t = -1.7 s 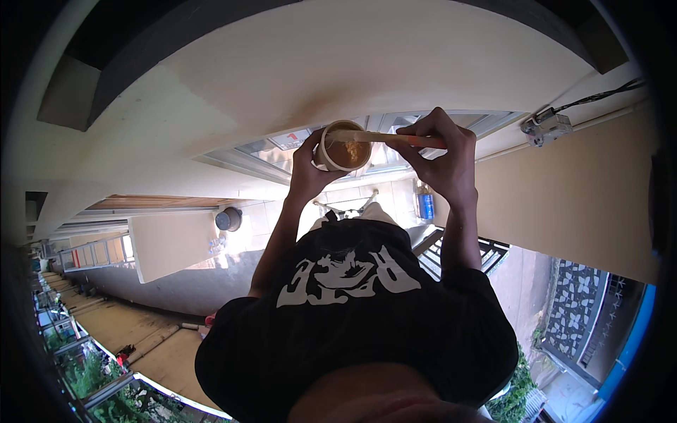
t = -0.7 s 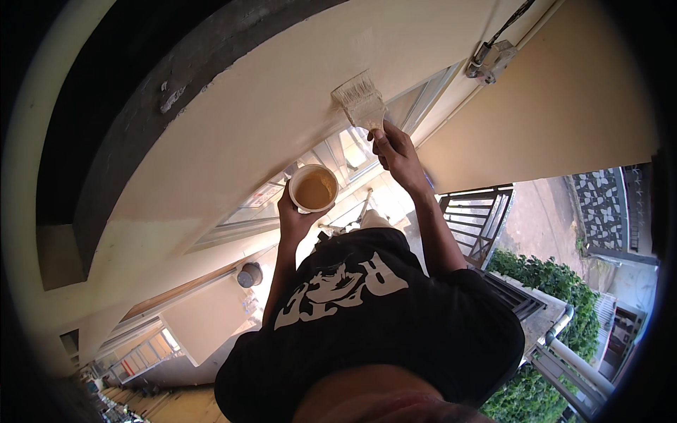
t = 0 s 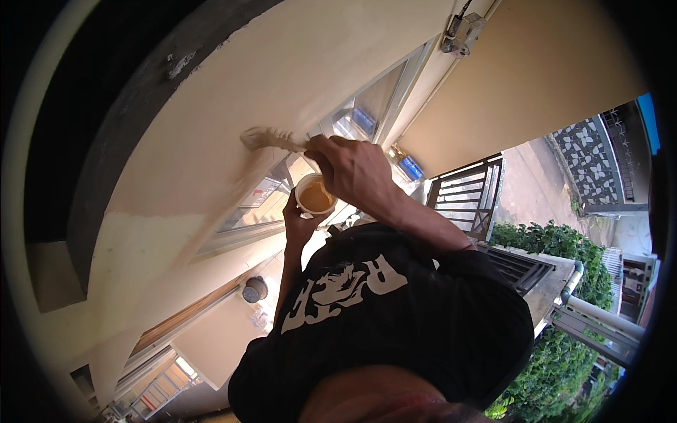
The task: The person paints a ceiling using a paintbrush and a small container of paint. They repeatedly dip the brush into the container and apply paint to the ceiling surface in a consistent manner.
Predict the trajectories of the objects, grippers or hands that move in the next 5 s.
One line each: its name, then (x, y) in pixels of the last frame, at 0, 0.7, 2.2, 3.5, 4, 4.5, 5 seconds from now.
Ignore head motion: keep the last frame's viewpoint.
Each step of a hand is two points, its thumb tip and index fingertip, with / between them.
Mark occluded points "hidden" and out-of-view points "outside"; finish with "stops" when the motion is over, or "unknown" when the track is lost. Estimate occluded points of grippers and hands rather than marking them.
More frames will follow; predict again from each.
small round paint container: (314, 196) (309, 198) (297, 207) (294, 203) (285, 204) (280, 217) (266, 227)
wide paintbrush: (290, 143) (308, 145) (417, 13) hidden (338, 69) (311, 204) (253, 244)
left hand: (333, 208)/(310, 184) (324, 214)/(305, 187) (315, 218)/(294, 193) (311, 219)/(291, 192) (305, 217)/(281, 194) (300, 224)/(268, 204) (284, 229)/(250, 214)
right hand: (314, 156)/(318, 149) (335, 159)/(336, 152) (440, 12)/(446, 20) outside/(475, 6) (357, 81)/(367, 85) (335, 203)/(342, 197) (258, 230)/(263, 229)

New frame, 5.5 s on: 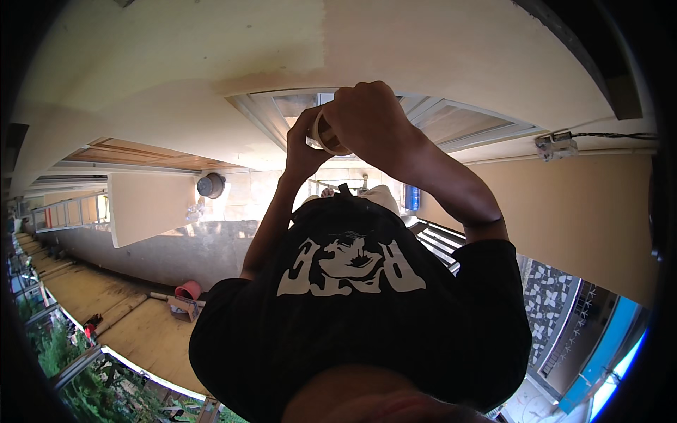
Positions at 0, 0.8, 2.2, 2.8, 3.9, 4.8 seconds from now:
small round paint container: (328, 131) (338, 139) (323, 139) (290, 142) (302, 134) (295, 132)
wide paintbrush: (333, 135) (365, 146) (392, 40) (367, 59) (374, 56) (352, 73)
left hand: (350, 145)/(329, 109) (346, 161)/(336, 124) (336, 160)/(316, 123) (308, 159)/(284, 129) (317, 152)/(298, 120) (313, 152)/(292, 122)
right hand: (345, 128)/(352, 125) (383, 151)/(384, 146) (389, 61)/(377, 67) (367, 72)/(348, 93) (373, 70)/(357, 87) (354, 86)/(340, 99)

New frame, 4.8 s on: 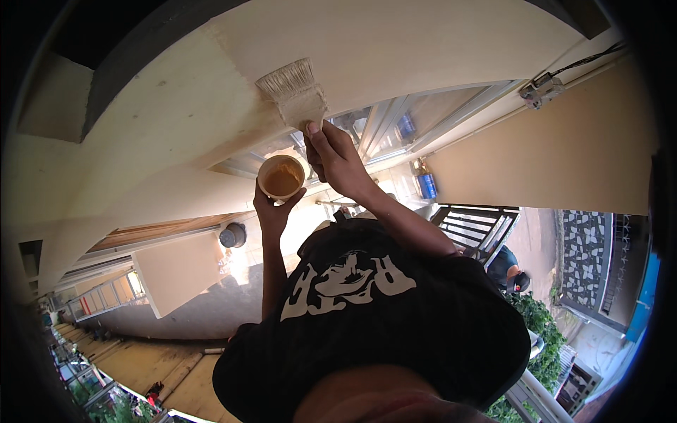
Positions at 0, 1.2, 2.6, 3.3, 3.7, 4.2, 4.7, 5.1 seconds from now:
small round paint container: (280, 178) (287, 180) (304, 175) (313, 173) (304, 172) (308, 175) (314, 171) (309, 175)
wide paintbrush: (304, 111) (329, 132) (353, 136) (372, 81) (364, 123) (357, 62) (355, 36) (376, 122)
left hand: (303, 190)/(275, 169) (306, 193)/(279, 170) (323, 191)/(298, 165) (330, 188)/(306, 160) (322, 186)/(297, 160) (325, 188)/(302, 161) (330, 189)/(307, 160) (325, 192)/(303, 167)
right hand: (309, 123)/(303, 139) (334, 138)/(324, 151) (354, 141)/(353, 163) (379, 93)/(372, 115) (372, 130)/(367, 149) (362, 75)/(360, 104) (362, 49)/(363, 87) (385, 129)/(380, 146)

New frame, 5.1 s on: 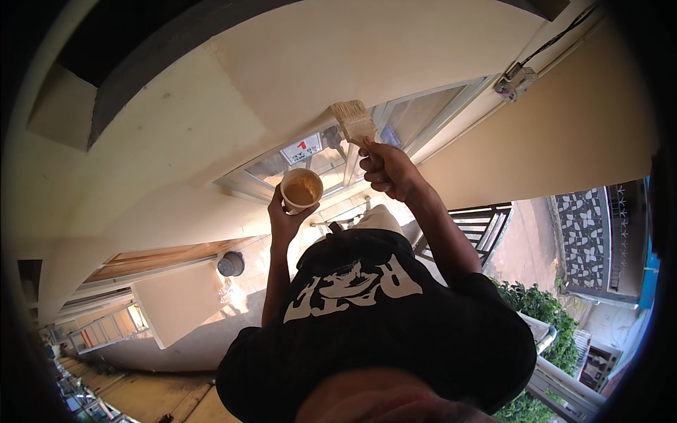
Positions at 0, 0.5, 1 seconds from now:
wide paintbrush: (360, 131) (420, 35) (364, 141)
right hand: (368, 136)/(366, 153) (431, 53)/(426, 80) (371, 143)/(369, 158)

